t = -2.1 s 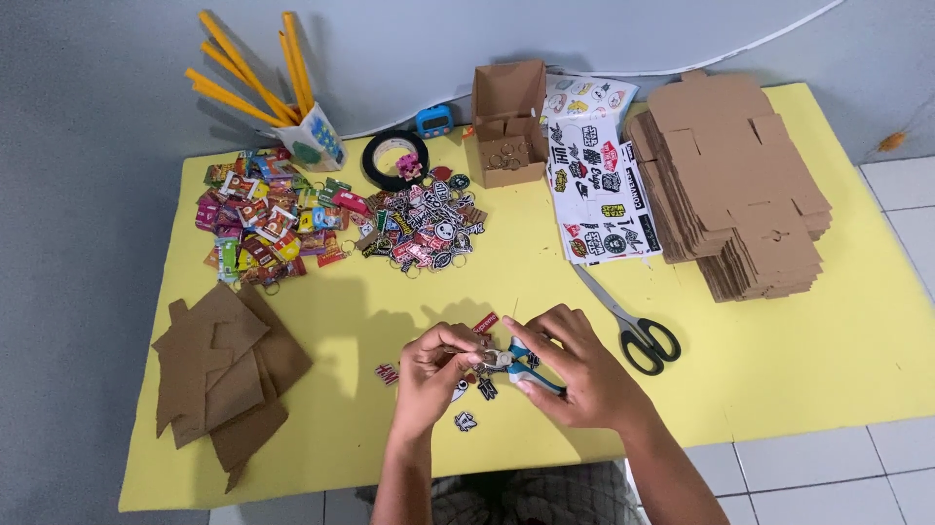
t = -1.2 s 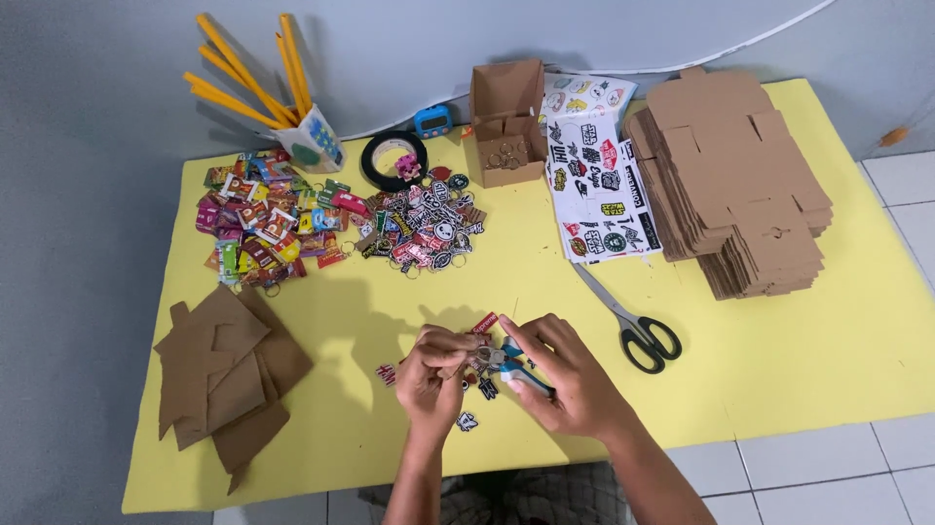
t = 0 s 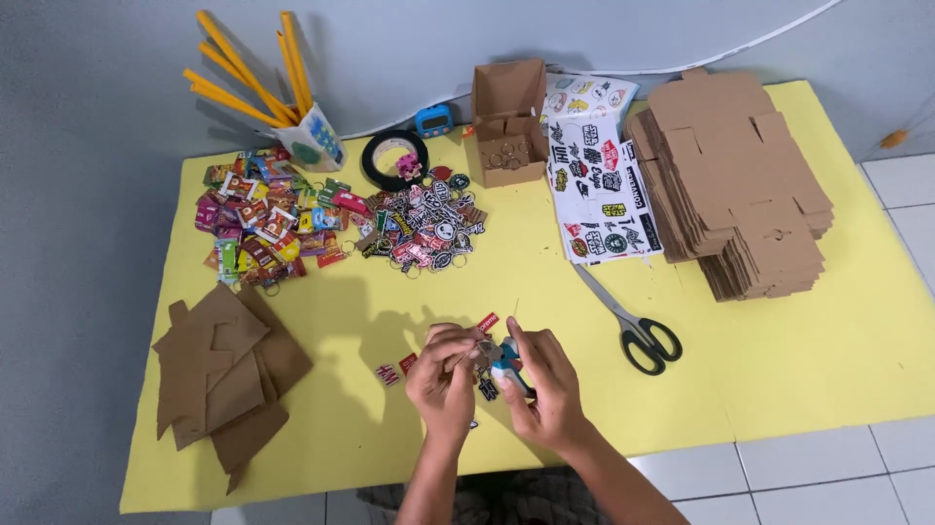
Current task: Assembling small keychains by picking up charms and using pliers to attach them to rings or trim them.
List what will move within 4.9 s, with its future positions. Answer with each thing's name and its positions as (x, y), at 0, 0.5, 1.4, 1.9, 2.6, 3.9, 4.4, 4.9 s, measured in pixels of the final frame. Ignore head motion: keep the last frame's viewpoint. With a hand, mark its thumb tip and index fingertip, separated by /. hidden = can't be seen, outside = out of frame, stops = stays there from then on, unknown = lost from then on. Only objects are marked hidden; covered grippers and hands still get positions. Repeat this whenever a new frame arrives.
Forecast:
blue-handled pliers: (504, 365) (500, 365) (494, 359) (493, 358) (528, 301) (552, 280) (550, 288) (566, 292)
pink and white logo keychain: (476, 351) (475, 353) (469, 349) (468, 348) (477, 316) (410, 255) (419, 257) hidden
left hand: (477, 346)/(475, 347) (464, 339)/(470, 349) (458, 336)/(462, 342) (463, 337)/(463, 339) (468, 313)/(486, 305) (418, 261)/(402, 252) (446, 316)/(442, 304) (469, 341)/(466, 335)
right hand: (503, 377)/(510, 324) (499, 381)/(501, 320) (494, 375)/(493, 323) (493, 375)/(491, 320) (505, 325)/(509, 310) (533, 289)/(552, 275) (539, 298)/(561, 272) (519, 319)/(522, 314)

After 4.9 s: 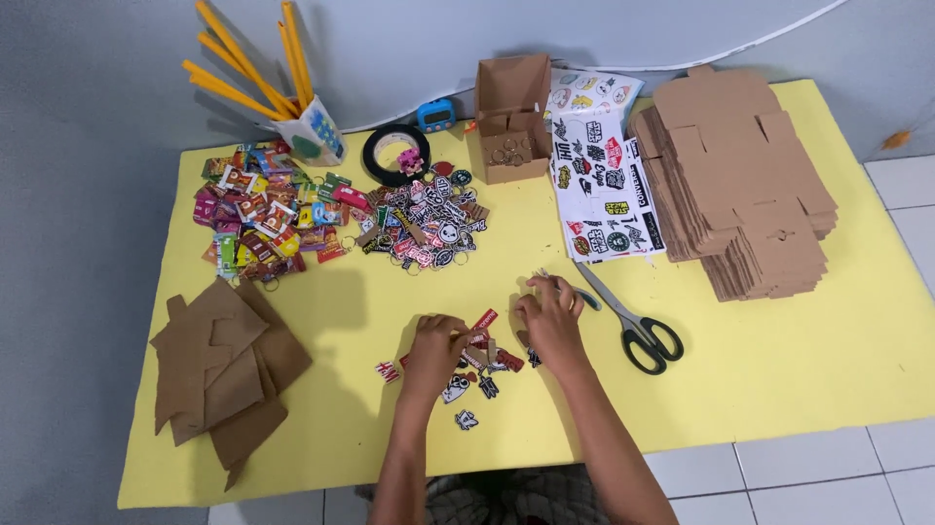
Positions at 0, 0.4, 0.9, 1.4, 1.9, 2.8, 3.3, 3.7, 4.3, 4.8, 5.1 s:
round black and white charm: (533, 356) (533, 356) (533, 356) (533, 356) (533, 356) (533, 356) (533, 356) (533, 356) (536, 344) (507, 308) (509, 316)
thin metal pin: (521, 301) (524, 300) (543, 293) hidden hidden hidden hidden hidden hidden (528, 306) (526, 308)
red Puma logo charm: (473, 338) (451, 322) stops
red and white H&M charm: (387, 370) (389, 371) (390, 371) (391, 371) (423, 379) (412, 386) stops
left hand: (469, 339)/(467, 334) (443, 327)/(440, 322) (458, 347)/(454, 333) (410, 371)/(400, 348) (436, 391)/(434, 365) (490, 370)/(496, 352) (503, 353)/(504, 351) (494, 347)/(494, 338) (541, 343)/(538, 339) (495, 312)/(498, 315) (502, 315)/(503, 313)
right hand: (520, 317)/(523, 312) (526, 302)/(525, 300) (541, 292)/(530, 279) (541, 293)/(539, 283) (539, 293)/(537, 284) (541, 292)/(539, 284) (543, 292)/(541, 283) (547, 292)/(544, 283) (557, 288)/(555, 279) (533, 303)/(533, 302) (534, 304)/(532, 304)

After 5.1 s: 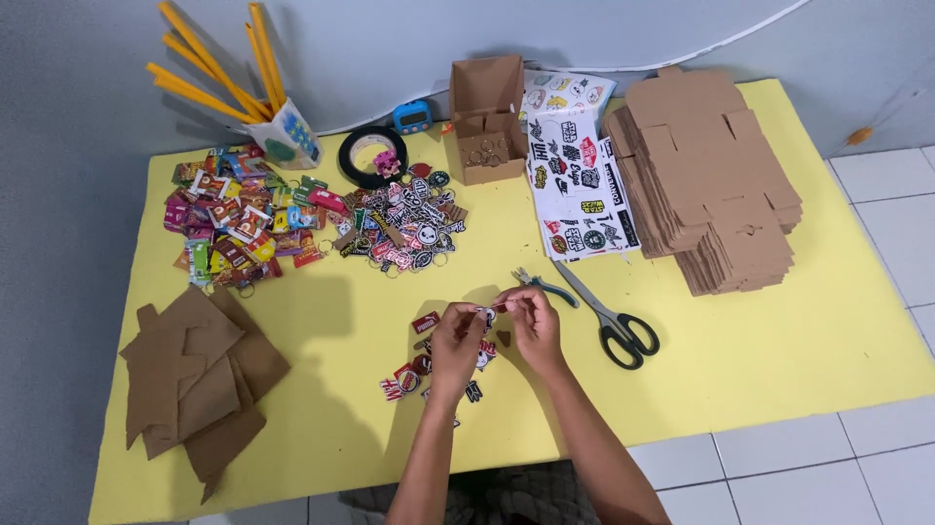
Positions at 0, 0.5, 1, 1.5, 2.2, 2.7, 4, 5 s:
right hand: (511, 303)/(509, 303) (507, 306)/(507, 304) (504, 307)/(507, 307) (504, 305)/(506, 306) (505, 308)/(508, 310) (505, 308)/(509, 312) (504, 309)/(510, 314) (493, 314)/(502, 323)

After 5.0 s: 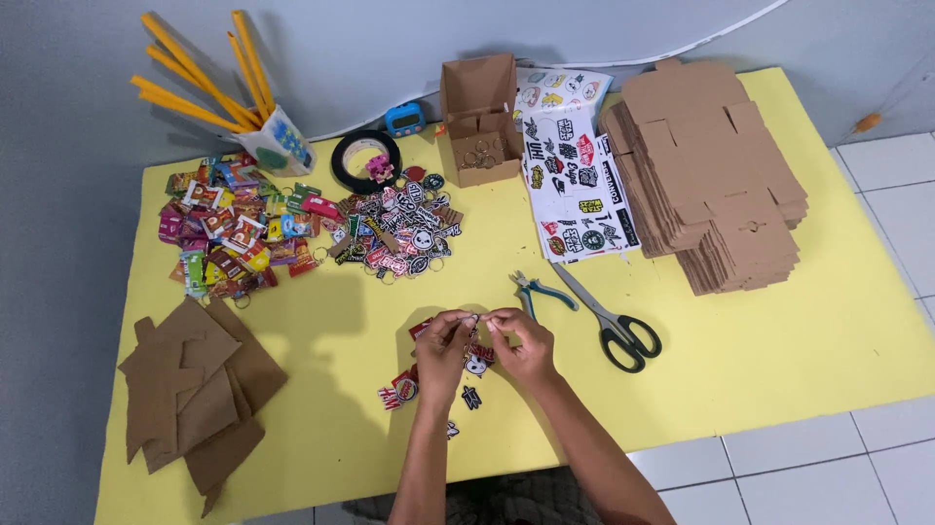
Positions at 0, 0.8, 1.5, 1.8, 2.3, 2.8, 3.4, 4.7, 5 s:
round black and white charm: (472, 321) (472, 321) (468, 321) (460, 325) (443, 332) (444, 340) (454, 344) stops
left hand: (467, 321)/(473, 312) (467, 320)/(474, 314) (467, 321)/(472, 312) (460, 324)/(467, 319) (441, 327)/(445, 321) (443, 336)/(446, 331) (457, 342)/(458, 337) (448, 337)/(451, 334) (455, 344)/(456, 337)
right hand: (489, 322)/(497, 331) (490, 320)/(497, 328) (483, 325)/(479, 325) (473, 329)/(467, 328) (465, 342)/(455, 340) (466, 345)/(458, 345) (472, 340)/(465, 337) stops

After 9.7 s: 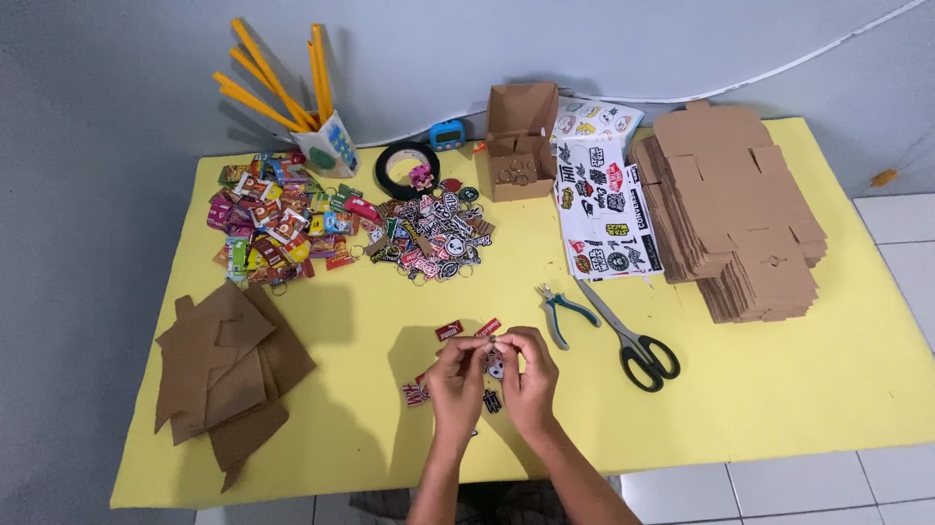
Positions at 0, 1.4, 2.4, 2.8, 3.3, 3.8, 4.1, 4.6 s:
left hand: (486, 348)/(488, 340) (476, 344)/(471, 344) (471, 346)/(469, 343) (472, 346)/(468, 342) (479, 350)/(474, 346) stops
right hand: (507, 343)/(501, 340) (516, 357)/(510, 356) (497, 368)/(497, 361) (508, 368)/(506, 363) (519, 358)/(515, 353) (522, 357)/(519, 350) (522, 359)/(519, 352) (500, 371)/(502, 365)

